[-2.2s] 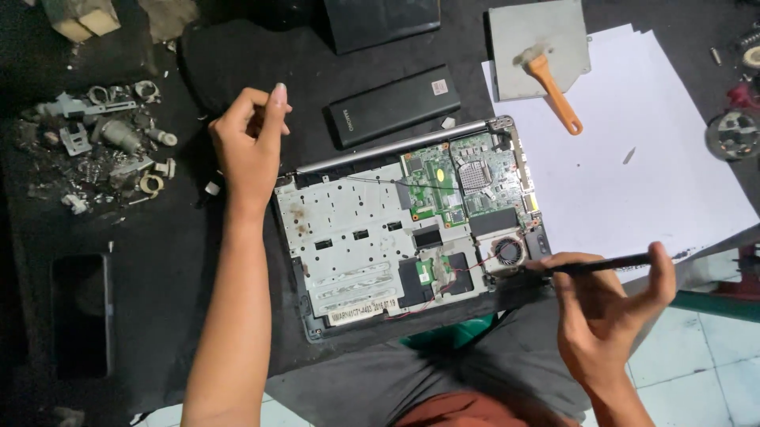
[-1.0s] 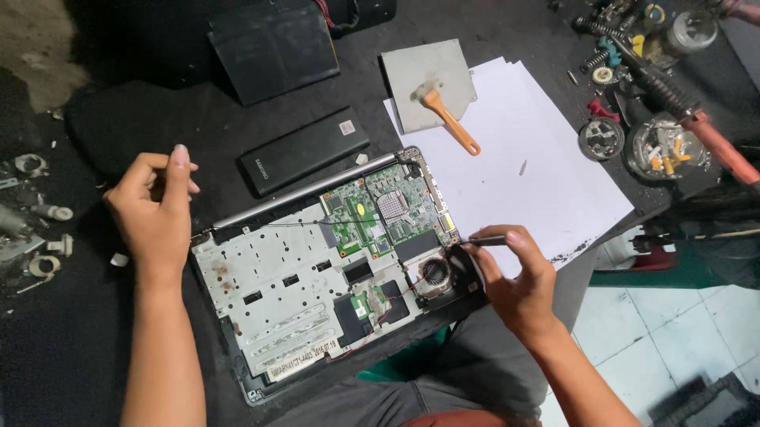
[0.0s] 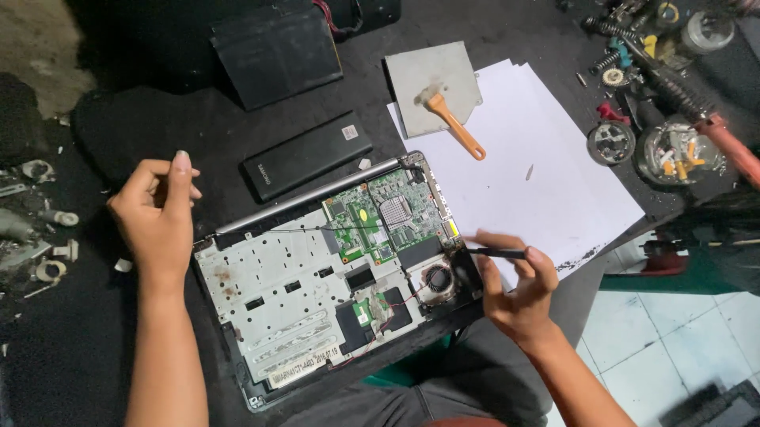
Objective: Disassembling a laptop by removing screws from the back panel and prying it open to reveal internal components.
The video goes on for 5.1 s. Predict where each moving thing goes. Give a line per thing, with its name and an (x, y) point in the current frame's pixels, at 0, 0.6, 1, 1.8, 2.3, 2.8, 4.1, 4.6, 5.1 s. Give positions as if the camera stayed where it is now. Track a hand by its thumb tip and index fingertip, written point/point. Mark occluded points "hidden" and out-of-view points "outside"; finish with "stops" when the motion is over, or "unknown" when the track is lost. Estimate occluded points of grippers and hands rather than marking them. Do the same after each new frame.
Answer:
black precision screwdriver: (496, 253) (502, 246) (501, 246) (554, 212) (529, 231) (535, 235) (465, 272) (455, 274) (453, 276)
tiny screw: hidden hidden hidden (495, 218) (493, 203) (496, 198) (490, 203) stops
right hand: (485, 262)/(522, 253) (485, 253)/(534, 243) (479, 254)/(537, 239) (517, 221)/(577, 177) (500, 225)/(502, 203) (515, 229)/(509, 200) (467, 270)/(458, 250) (478, 275)/(458, 254) (472, 271)/(449, 253)

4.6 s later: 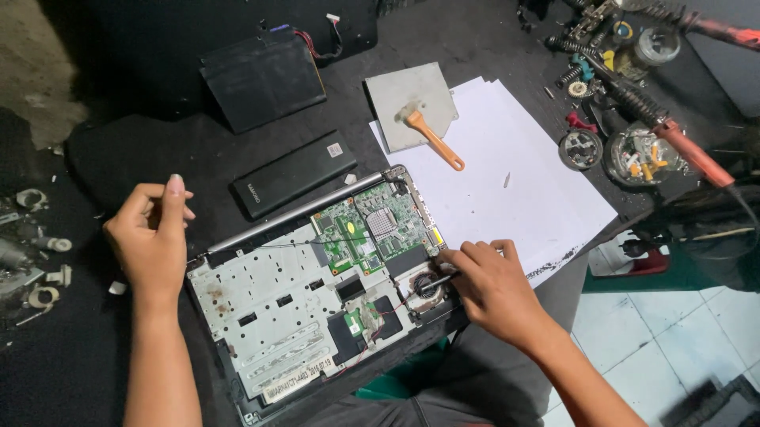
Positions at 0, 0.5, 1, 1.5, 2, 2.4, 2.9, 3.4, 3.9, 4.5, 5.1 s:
black precision screwdriver: (442, 280) (440, 282) (447, 278) (461, 283) (474, 270) (454, 289) (442, 310) (319, 331) (219, 369) (202, 370) (291, 218)
black laptop speaker assembly with red wire: (455, 281) (455, 281) (454, 282) (456, 285) (460, 282) (432, 283) (428, 308) (325, 245) (333, 241) (325, 250) (305, 260)
right hand: (464, 280)/(443, 260) (457, 276)/(435, 260) (467, 283)/(445, 255) (445, 294)/(460, 285) (458, 292)/(477, 281) (443, 297)/(455, 277) (427, 320)/(440, 311) (303, 339)/(292, 319) (227, 402)/(223, 347) (227, 392)/(215, 361) (299, 255)/(303, 242)

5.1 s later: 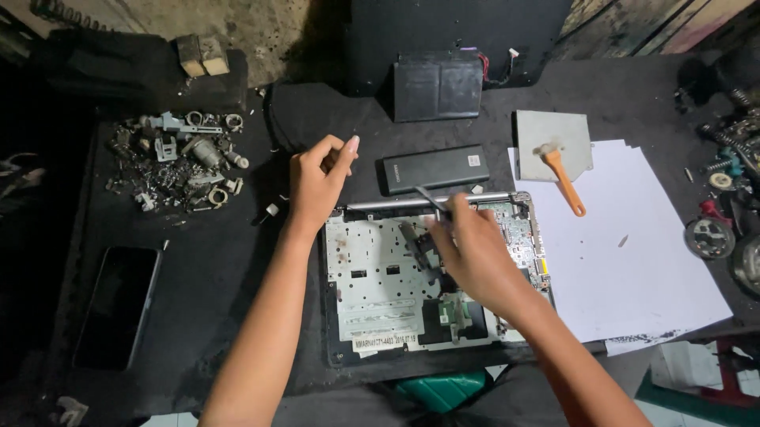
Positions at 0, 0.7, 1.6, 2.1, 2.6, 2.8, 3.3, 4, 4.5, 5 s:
black precision screwdriver: (435, 203) (466, 225) (665, 119) (607, 315) (606, 326) (607, 325) (574, 334) (589, 328) stops
black laptop speaker assembly with red wire: (418, 244) (443, 230) (501, 148) (513, 152) stops
right hand: (430, 235)/(437, 226) (443, 248)/(456, 225) (683, 94)/(647, 87) (611, 320)/(646, 290) (583, 334)/(647, 322) (582, 332)/(647, 322) (551, 342)/(603, 340) (547, 345)/(630, 332) (566, 338)/(628, 325) (565, 333)/(627, 323)

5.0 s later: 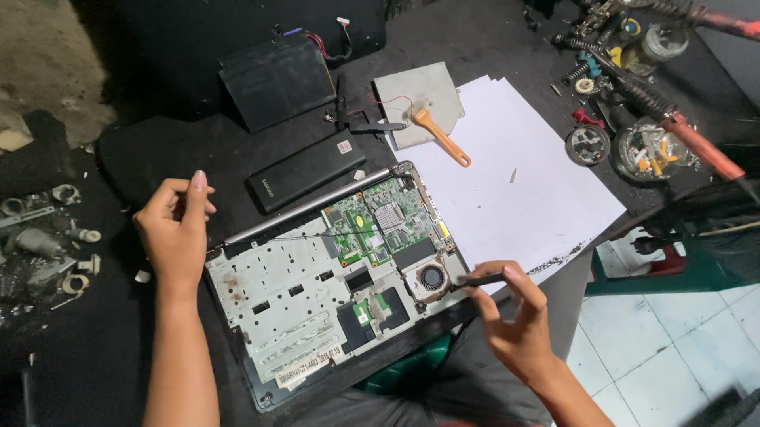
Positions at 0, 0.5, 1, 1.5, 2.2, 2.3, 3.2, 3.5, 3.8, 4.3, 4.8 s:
black precision screwdriver: (482, 280) (480, 285) (538, 258) (546, 238) hidden hidden (523, 295) (468, 276) (448, 286) (447, 292) (445, 294)
tiny screw: hidden hidden (473, 262) (489, 225) (496, 219) (498, 211) (490, 212) stops
right hand: (470, 294)/(506, 272) (471, 298)/(505, 276) (511, 268)/(582, 232) (542, 243)/(575, 240) (557, 265)/(498, 221) (563, 267)/(501, 215) (497, 301)/(467, 296) (456, 302)/(493, 253) (446, 305)/(469, 277) (444, 307)/(470, 282) (444, 308)/(464, 288)

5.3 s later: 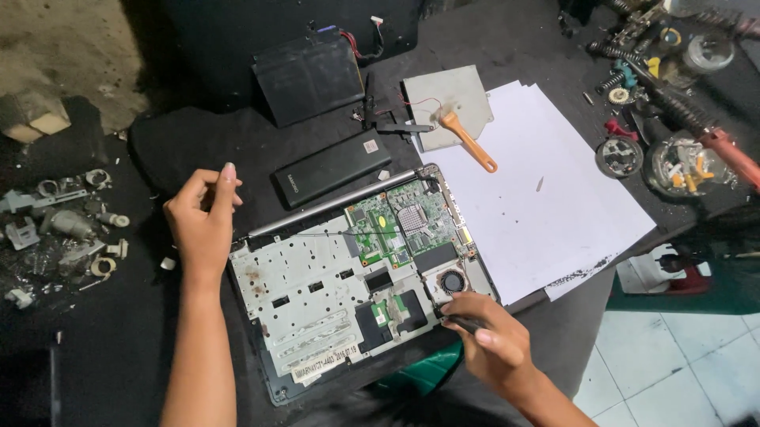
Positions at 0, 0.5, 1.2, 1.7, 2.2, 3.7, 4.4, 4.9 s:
black precision screwdriver: (463, 324) (465, 314) (470, 309) (469, 309) (486, 302) (471, 307) (479, 312) (507, 296)
right hand: (449, 322)/(481, 330) (456, 320)/(488, 316) (459, 319)/(498, 310) (466, 318)/(494, 306) (467, 315)/(522, 306) (469, 323)/(483, 307) (463, 320)/(507, 313) (485, 310)/(540, 279)

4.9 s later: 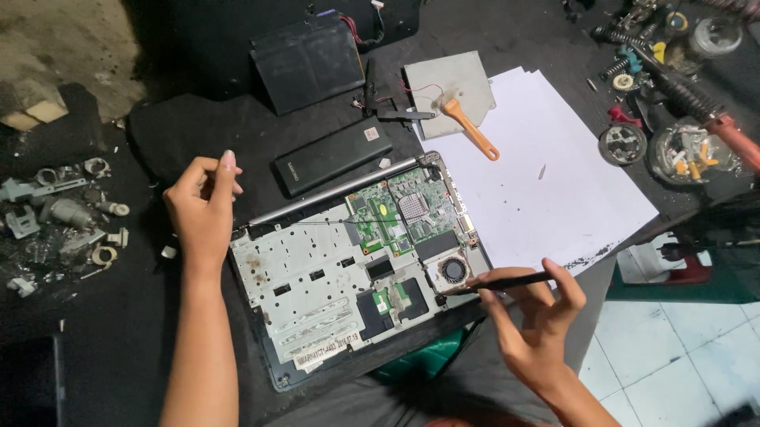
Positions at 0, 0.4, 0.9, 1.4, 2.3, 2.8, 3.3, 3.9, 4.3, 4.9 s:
black precision screwdriver: (508, 282) (485, 292) (476, 298) (479, 297) (543, 251) (541, 257) (551, 247) (550, 248) (557, 258) (564, 252)
right hand: (486, 297)/(542, 265) (466, 309)/(511, 275) (466, 310)/(510, 294) (465, 309)/(508, 289) (528, 248)/(528, 243) (522, 252)/(521, 248) (527, 244)/(523, 228) (530, 248)/(524, 233) (524, 250)/(529, 220) (529, 243)/(529, 229)

